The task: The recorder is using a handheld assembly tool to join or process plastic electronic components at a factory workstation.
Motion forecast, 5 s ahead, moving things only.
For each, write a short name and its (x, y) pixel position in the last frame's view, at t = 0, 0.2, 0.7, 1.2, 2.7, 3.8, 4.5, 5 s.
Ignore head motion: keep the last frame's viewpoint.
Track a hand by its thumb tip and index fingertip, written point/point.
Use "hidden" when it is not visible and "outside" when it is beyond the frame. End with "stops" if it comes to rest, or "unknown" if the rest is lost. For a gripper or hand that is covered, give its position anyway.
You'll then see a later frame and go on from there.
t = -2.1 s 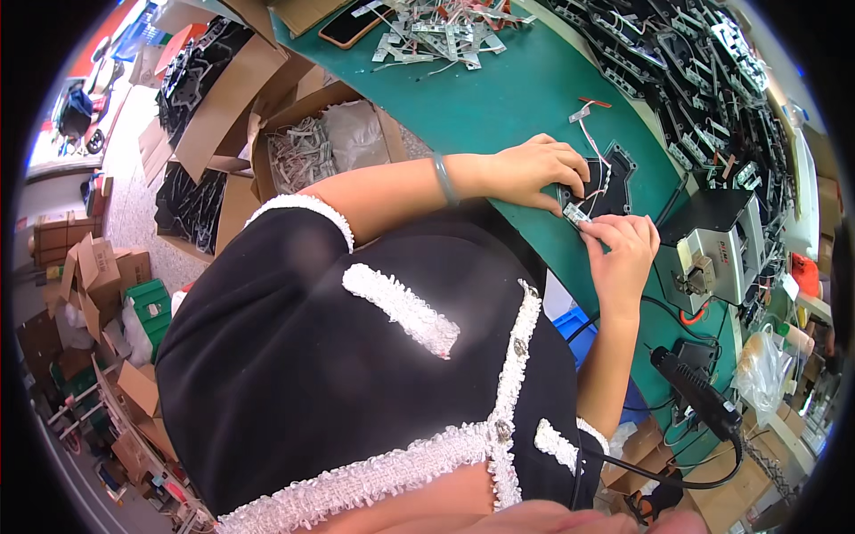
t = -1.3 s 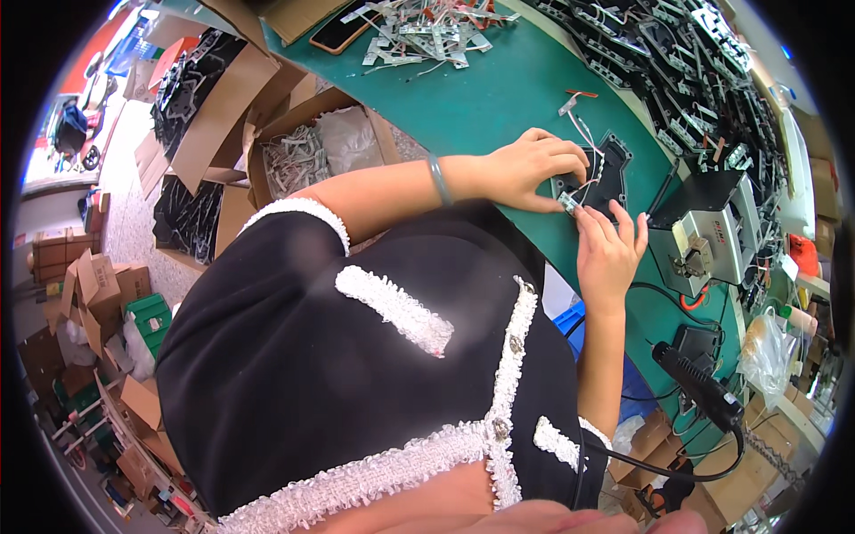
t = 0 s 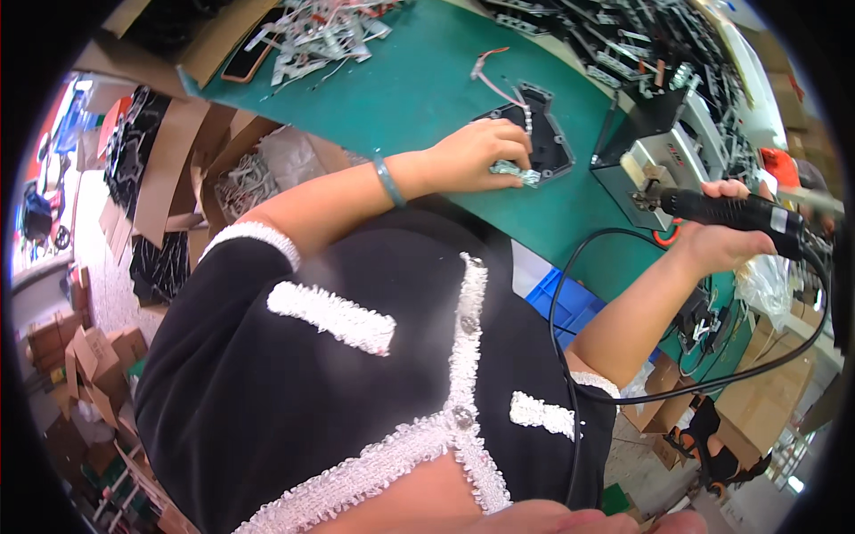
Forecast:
black electric screwdriver: (731, 214) (710, 220) (630, 173) (616, 162) (618, 146) (579, 134) (693, 329) (693, 329)
black plastic housing: (534, 136) (534, 137) (531, 137) (529, 133) (552, 139) (545, 141) (529, 153) (534, 151)
white circuit strips with wires: (528, 144) (530, 145) (531, 144) (530, 144) (544, 151) (542, 155) (523, 150) (521, 152)
left hand: (516, 182)/(524, 167) (517, 183)/(523, 171) (517, 185)/(524, 173) (517, 187)/(521, 175) (515, 179)/(527, 151) (516, 182)/(530, 157) (514, 86)/(516, 81) (508, 180)/(514, 146)
right hand: (777, 260)/(755, 181) (760, 273)/(735, 178) (694, 230)/(650, 124) (668, 217)/(623, 116) (683, 202)/(633, 95) (628, 194)/(580, 92) (596, 271)/(600, 280) (545, 140)/(542, 126)

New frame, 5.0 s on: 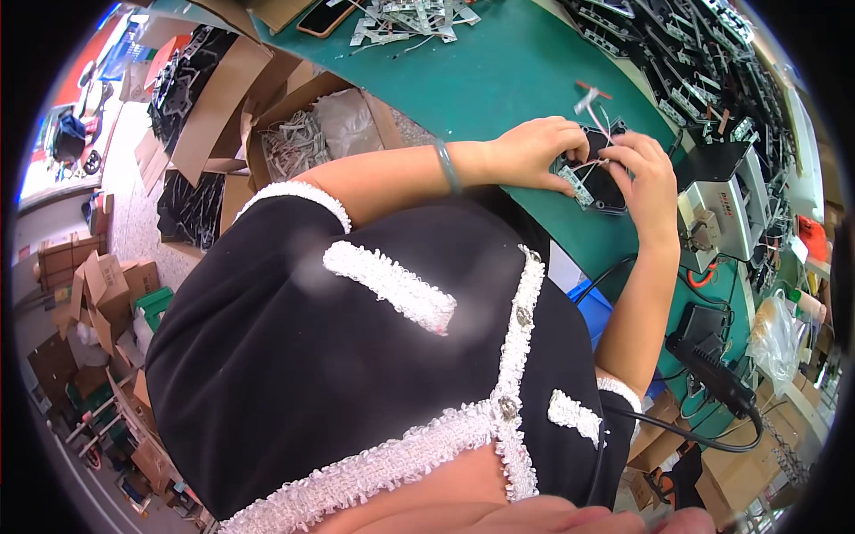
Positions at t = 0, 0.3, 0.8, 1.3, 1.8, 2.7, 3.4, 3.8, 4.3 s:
black electric screwdriver: (711, 374) (711, 374) (711, 374) (711, 374) (711, 374) (711, 374) (711, 374) (711, 374) (715, 340)
left hand: (568, 191)/(581, 161) (570, 196)/(580, 161) (571, 196)/(586, 150) (574, 173)/(581, 164) (572, 168)/(582, 148) (584, 184)/(604, 169) (589, 183)/(596, 182) stops
right hand: (610, 162)/(610, 148) (604, 188)/(615, 180) (600, 172)/(608, 166) (598, 185)/(601, 177) (590, 185)/(591, 174) (601, 186)/(600, 175) (605, 197)/(616, 192) (639, 317)/(652, 318) (718, 357)/(740, 357)

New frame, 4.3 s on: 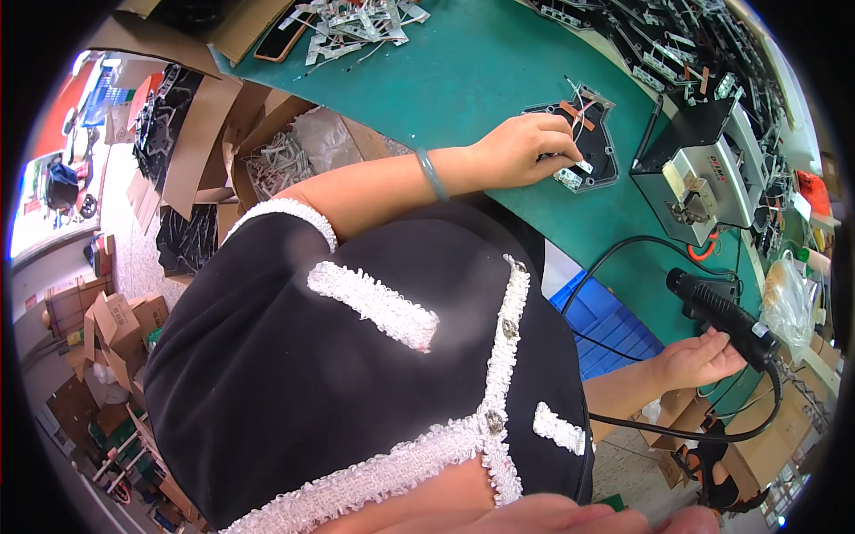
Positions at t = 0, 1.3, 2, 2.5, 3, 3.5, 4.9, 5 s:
black electric screwdriver: (721, 316) (761, 266) (768, 298) (769, 264) (772, 275) (770, 249) (688, 163) (687, 161)
right hand: (728, 332)/(751, 330) (783, 362)/(792, 235) (770, 402)/(805, 284) (789, 346)/(796, 237) (786, 368)/(801, 253) (798, 342)/(794, 224) (748, 260)/(697, 116) (743, 264)/(693, 115)

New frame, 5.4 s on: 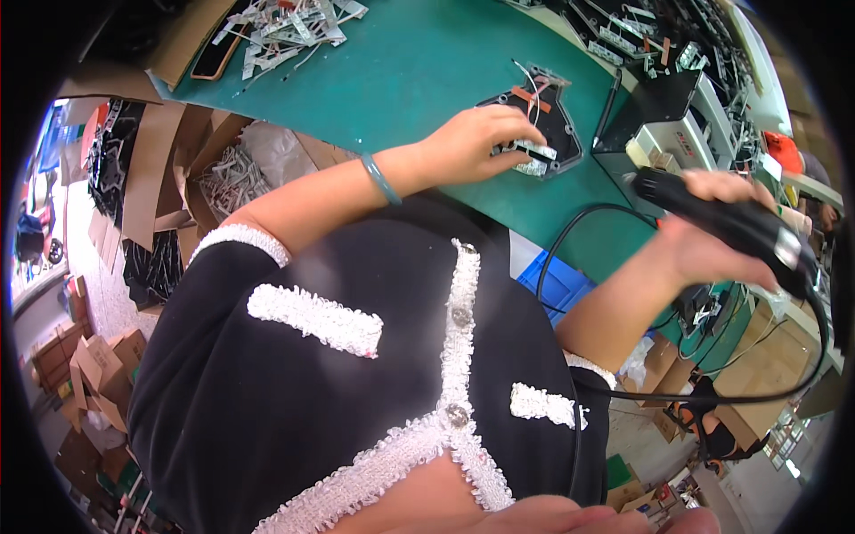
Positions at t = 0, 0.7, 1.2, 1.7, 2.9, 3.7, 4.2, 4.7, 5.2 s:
black electric screwdriver: (724, 224) (687, 197) (627, 135) (590, 114) (564, 394) stops
black plastic housing: (541, 124) (545, 118) (546, 118) (543, 117) outside outside outside hidden outside
white circuit strips with wires: (537, 150) (543, 142) (547, 147) (545, 148) outside outside outside hidden hidden
black plastic housing: hidden hidden hidden hidden hidden hidden outside (440, 72) (449, 84)
left hand: (523, 160)/(539, 146) (526, 155)/(523, 136) (529, 155)/(524, 140) (528, 153)/(521, 137) outside outside (270, 23)/(279, 1) (402, 90)/(409, 69) outside
right hand: (763, 312)/(753, 186) (756, 283)/(728, 150) (731, 224)/(662, 78) (696, 196)/(619, 59) (690, 264)/(692, 240) (616, 265)/(616, 273) outside/(487, 13) unknown

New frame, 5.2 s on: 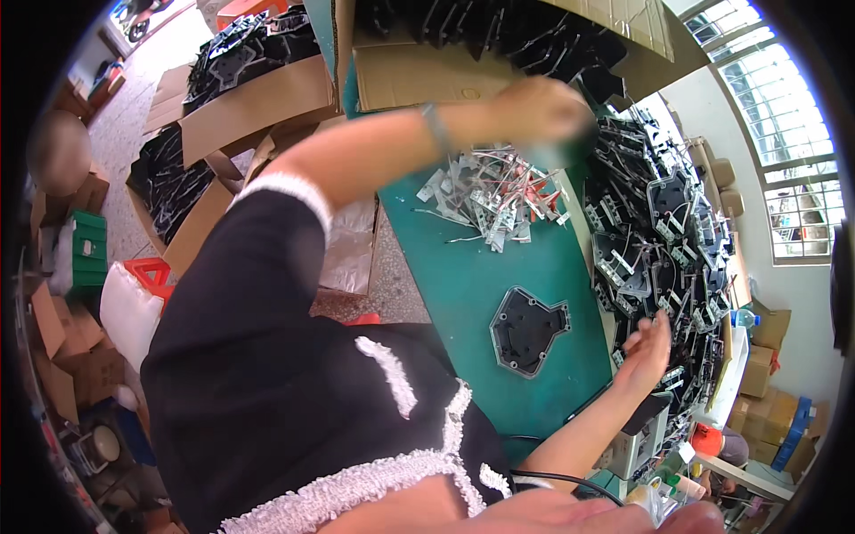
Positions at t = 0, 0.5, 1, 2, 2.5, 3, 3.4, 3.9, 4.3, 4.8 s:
tangled bunch of white wired strips: (497, 194) (500, 184) (511, 174) (519, 194) (539, 186) (502, 184) (505, 205) (521, 174) (527, 180) (522, 199)
left hand: (571, 132)/(578, 123) (588, 105)/(589, 95) (541, 148)/(554, 139) (618, 114)/(599, 112) (601, 80)/(603, 83) (633, 88)/(625, 100) (659, 116)/(655, 113) (500, 182)/(503, 156) (534, 154)/(537, 151) (529, 249)/(545, 214)
right hand: (664, 326)/(657, 313) (547, 394)/(551, 387) (554, 386)/(556, 381) (559, 377)/(558, 372) (559, 379)/(558, 374) (558, 380)/(557, 376) (559, 381)/(559, 375) (559, 382)/(558, 377) (570, 321)/(573, 308) (547, 240)/(548, 236)

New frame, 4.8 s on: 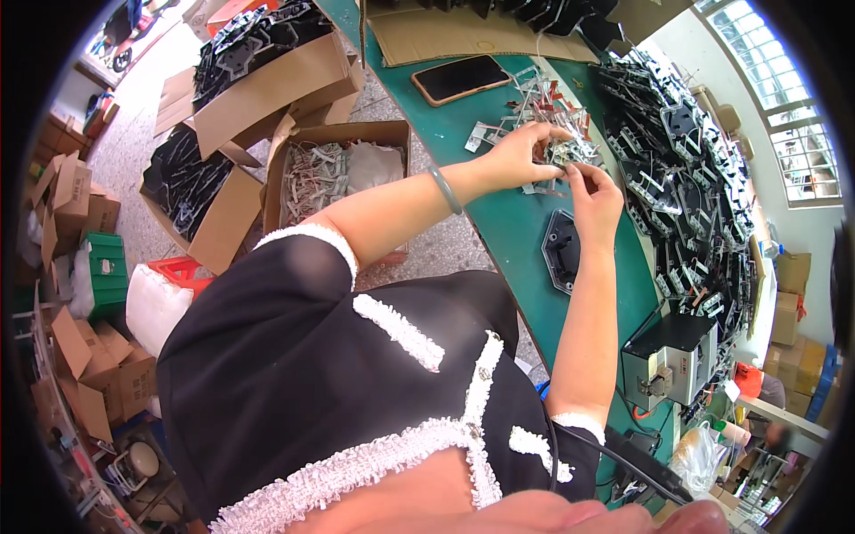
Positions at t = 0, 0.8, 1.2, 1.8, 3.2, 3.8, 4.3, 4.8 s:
tangled bunch of white wired strips: (545, 127) (545, 138) (547, 136) (549, 138) (547, 142) (556, 150) (556, 150) (548, 137)
left hand: (559, 175)/(568, 143) (560, 180)/(580, 160) (557, 177)/(569, 162) (566, 185)/(571, 154) (531, 146)/(522, 120) (570, 266)/(626, 252) (565, 317)/(614, 284) (515, 163)/(538, 170)
right hand: (575, 166)/(574, 164) (573, 172)/(571, 174) (561, 179)/(564, 180) (554, 196)/(557, 197) (559, 196)/(548, 177) (552, 278)/(563, 264) (553, 309)/(568, 319) (637, 280)/(649, 277)

